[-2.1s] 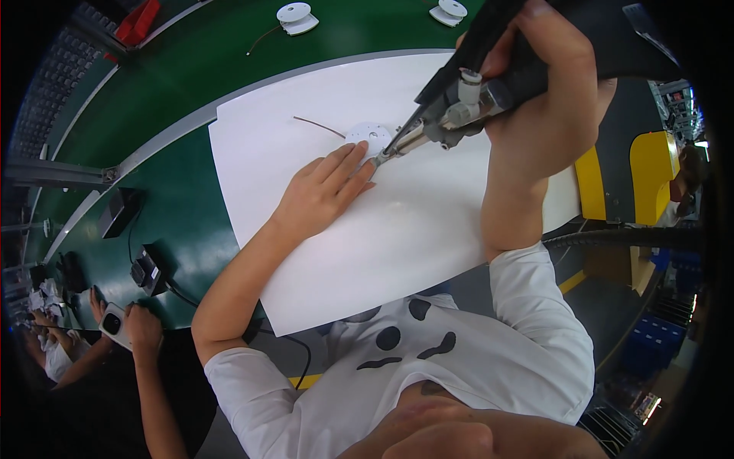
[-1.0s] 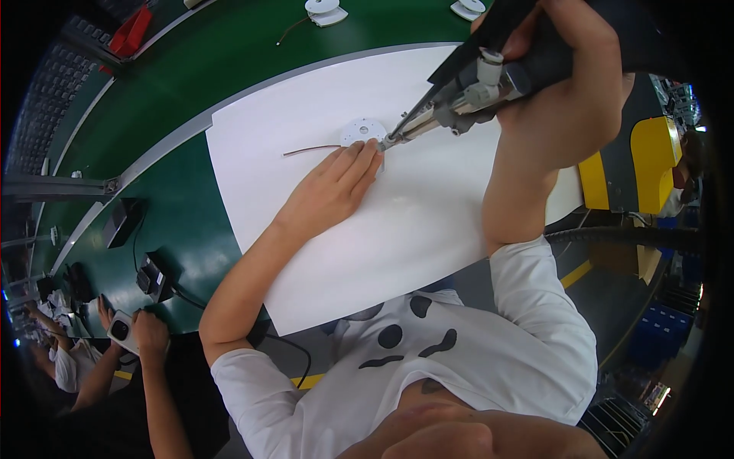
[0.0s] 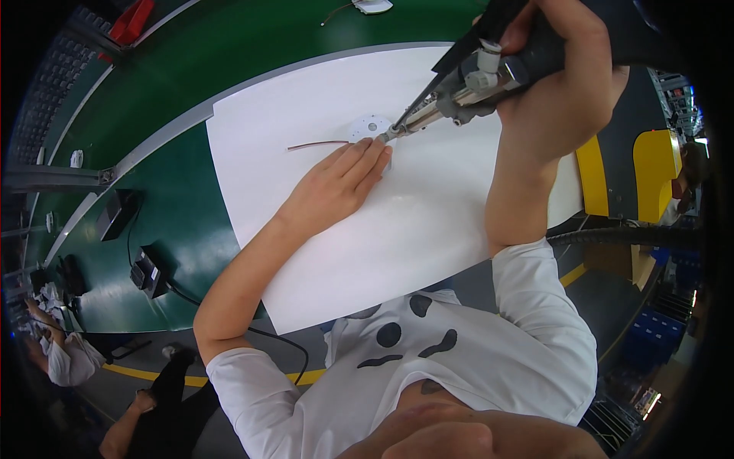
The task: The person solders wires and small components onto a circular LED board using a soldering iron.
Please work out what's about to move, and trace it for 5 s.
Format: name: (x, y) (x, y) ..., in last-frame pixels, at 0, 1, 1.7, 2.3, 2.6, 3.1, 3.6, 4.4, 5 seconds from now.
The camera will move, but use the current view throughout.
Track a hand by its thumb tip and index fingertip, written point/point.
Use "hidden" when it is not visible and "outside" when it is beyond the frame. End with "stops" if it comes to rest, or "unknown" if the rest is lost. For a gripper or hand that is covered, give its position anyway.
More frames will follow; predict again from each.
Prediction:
black and silver auto-feed power tool: (516, 71) (543, 96) (540, 94) (536, 103) (528, 102) (487, 68) (487, 66) (502, 81) (434, 61)
white round LED module with wire: (370, 133) (362, 136) (357, 137) (358, 137) (357, 136) (352, 136) (354, 137) (385, 150) (382, 153)
left hand: (368, 175)/(385, 148) (379, 147)/(369, 130) (371, 149)/(375, 132) (370, 147)/(370, 137) (369, 150)/(371, 135) (365, 177)/(363, 156) (364, 179)/(367, 154) (370, 185)/(385, 165) (370, 185)/(384, 164)
right hand: outside (598, 32)/(565, 1) (620, 5)/outside (607, 8)/outside (570, 38)/(545, 13) outside outside outside outside

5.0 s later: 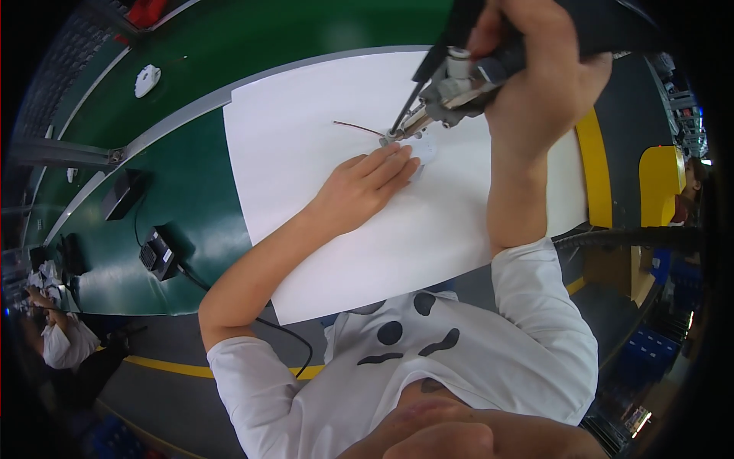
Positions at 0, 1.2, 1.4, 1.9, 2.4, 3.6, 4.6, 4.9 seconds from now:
black and silver auto-feed power tool: (493, 71) (582, 87) (584, 96) (583, 100) (555, 84) (563, 102) (536, 87) (580, 84)
white round LED module with wire: (414, 150) outside stops
white round LED module with wire: (147, 80) (257, 53) (366, 107) (391, 132) (434, 130) (451, 152) (438, 156) (288, 3)
left hand: (395, 182)/(410, 162) (238, 70)/(243, 77) (329, 130)/(337, 140) (376, 174)/(373, 139) (400, 174)/(407, 149) (403, 183)/(420, 163) (402, 180)/(418, 161) (281, 53)/(279, 31)
right hand: outside (638, 66)/(619, 37) (627, 58)/(607, 22) (631, 34)/(601, 18) (593, 5)/outside (604, 23)/(586, 12) (618, 50)/(599, 26) (636, 52)/(614, 30)

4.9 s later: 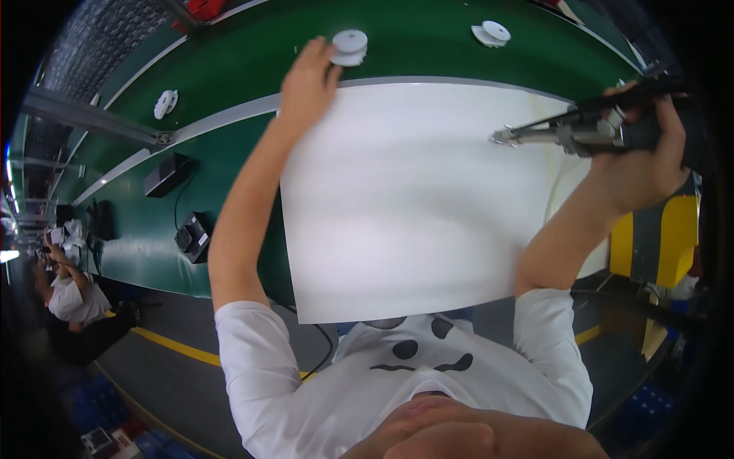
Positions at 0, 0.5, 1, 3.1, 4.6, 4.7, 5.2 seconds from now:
black and silver auto-feed power tool: (608, 132) (594, 127) (600, 140) (588, 119) (585, 122) (629, 131) (614, 129)
white round LED module with wire: (166, 103) (177, 94) (365, 153) (482, 169) (488, 181) (492, 179) (401, 41)
left hand: (334, 68)/(334, 45) (177, 109)/(172, 105) (375, 139)/(384, 142) (429, 195)/(449, 179) (432, 205)/(451, 195) (420, 193)/(439, 184) (383, 139)/(387, 121)
right hand: (662, 100)/(645, 77) (669, 121)/(643, 75) (683, 135)/(654, 90) (633, 60)/(615, 46) (652, 80)/(630, 55) (678, 99)/(663, 75) (655, 75)/(644, 62)

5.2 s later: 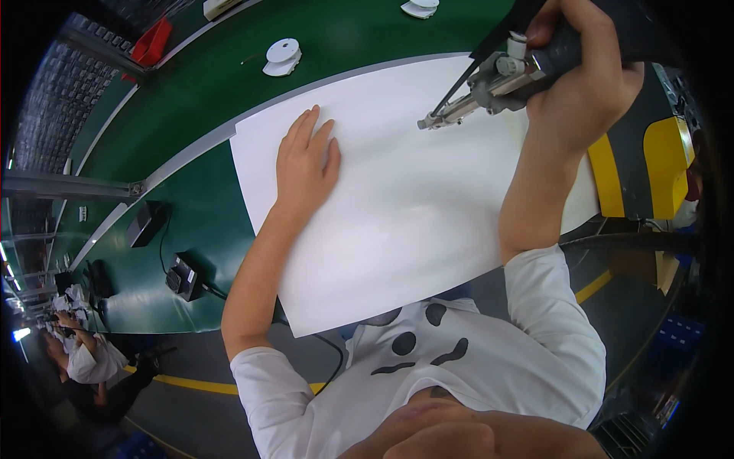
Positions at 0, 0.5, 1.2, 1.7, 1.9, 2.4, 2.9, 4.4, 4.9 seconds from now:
black and silver auto-feed power tool: (539, 64) (519, 67) (519, 70) (518, 69) (512, 71) (515, 75) (513, 72) (514, 78) (520, 77)
right hand: outside outside (549, 3)/outside outside outside outside outside outside outside

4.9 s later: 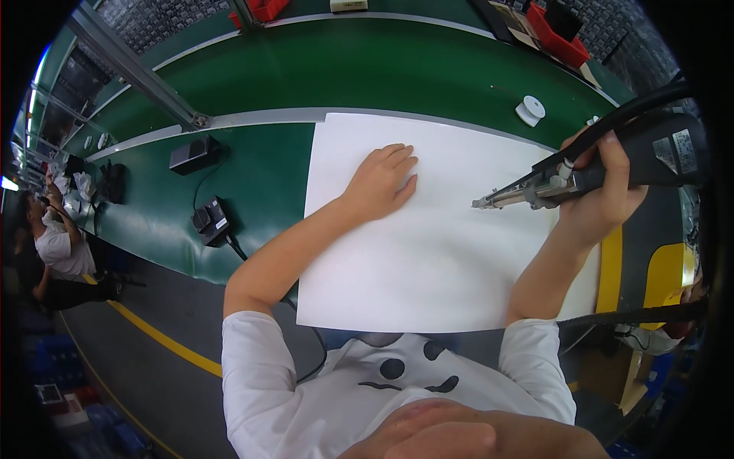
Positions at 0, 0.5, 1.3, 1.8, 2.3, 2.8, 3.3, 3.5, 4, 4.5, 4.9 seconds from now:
black and silver auto-feed power tool: (576, 181) (579, 187) (573, 193) (552, 176) (535, 149) (515, 142) (499, 145) (493, 140) (473, 135) (540, 148) (492, 138)
white round LED module with wire: (149, 109) (149, 109) (149, 109) (207, 74) (267, 69) (410, 190) (415, 182) (417, 181) (415, 179) (426, 183) (428, 186)
left hand: (412, 177)/(416, 161) (414, 175)/(419, 159) (212, 83)/(193, 80) (205, 90)/(182, 93) (243, 76)/(241, 64) (380, 177)/(383, 154) (409, 214)/(421, 195) (410, 214)/(424, 195) (409, 214)/(421, 195) (410, 217)/(425, 204) (409, 216)/(426, 203)
right hand: (609, 131)/(604, 116) (610, 132)/(613, 109) (626, 185)/(624, 154) (612, 183)/(589, 159) (555, 117)/(572, 97) (547, 78)/(545, 74) (522, 77)/(527, 78) (514, 77)/(518, 74) (483, 77)/(486, 85) (567, 115)/(565, 98) (524, 80)/(516, 75)

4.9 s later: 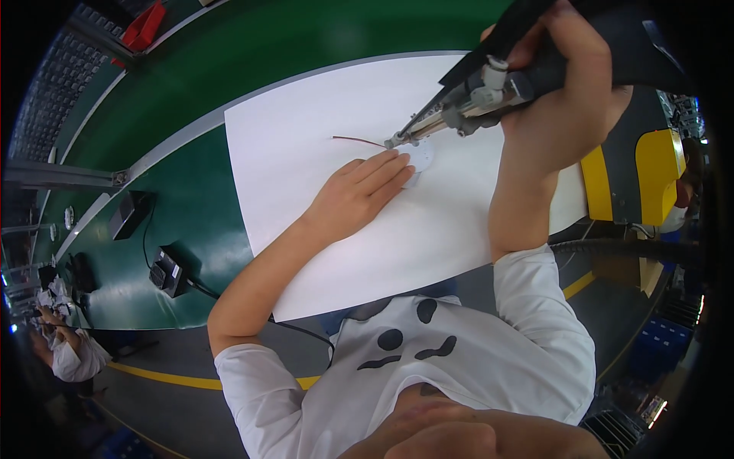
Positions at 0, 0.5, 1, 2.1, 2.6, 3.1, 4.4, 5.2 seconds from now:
black and silver auto-feed power tool: (518, 87) (486, 79) (579, 81) (552, 85) stops
white round LED module with wire: (412, 156) (412, 156) (316, 88) (223, 45) stops
left hand: (393, 189)/(409, 170) (393, 189)/(409, 170) (318, 125)/(327, 101) (318, 125)/(316, 106) (337, 136)/(341, 124) stops
right hand: outside outside (633, 53)/(601, 29) (586, 25)/(568, 13) (585, 24)/(571, 7) (584, 21)/(570, 1) (586, 22)/outside (585, 22)/outside

